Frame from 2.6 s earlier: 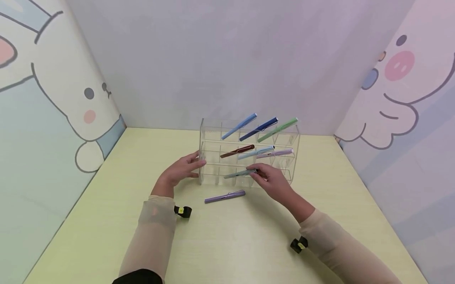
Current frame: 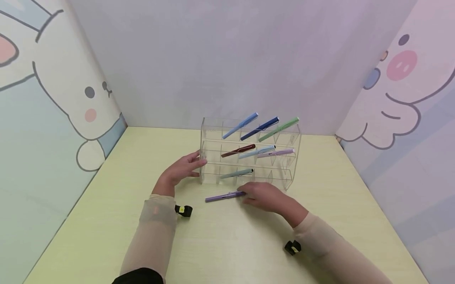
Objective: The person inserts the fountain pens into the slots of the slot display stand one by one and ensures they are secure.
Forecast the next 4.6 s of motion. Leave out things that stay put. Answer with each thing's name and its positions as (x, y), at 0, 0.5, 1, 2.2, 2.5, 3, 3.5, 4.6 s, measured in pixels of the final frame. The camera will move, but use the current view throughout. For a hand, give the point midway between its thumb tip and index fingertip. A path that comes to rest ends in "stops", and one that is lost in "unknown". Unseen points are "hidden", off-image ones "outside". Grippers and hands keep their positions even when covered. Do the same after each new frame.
purple fountain pen: (225, 196) (225, 196) (229, 199) (253, 190) (253, 191) (252, 190) (260, 189) (259, 175)
right hand: (241, 199) (243, 203) (247, 200) (253, 185) (252, 184) (250, 186) (264, 188) (267, 174)

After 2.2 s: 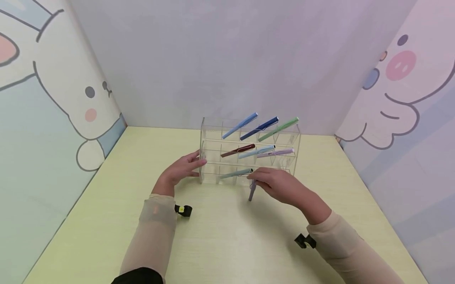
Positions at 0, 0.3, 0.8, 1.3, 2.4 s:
purple fountain pen: (252, 189) (252, 190) (252, 190) (260, 189) (258, 174)
right hand: (252, 184) (251, 184) (249, 185) (264, 187) (267, 174)

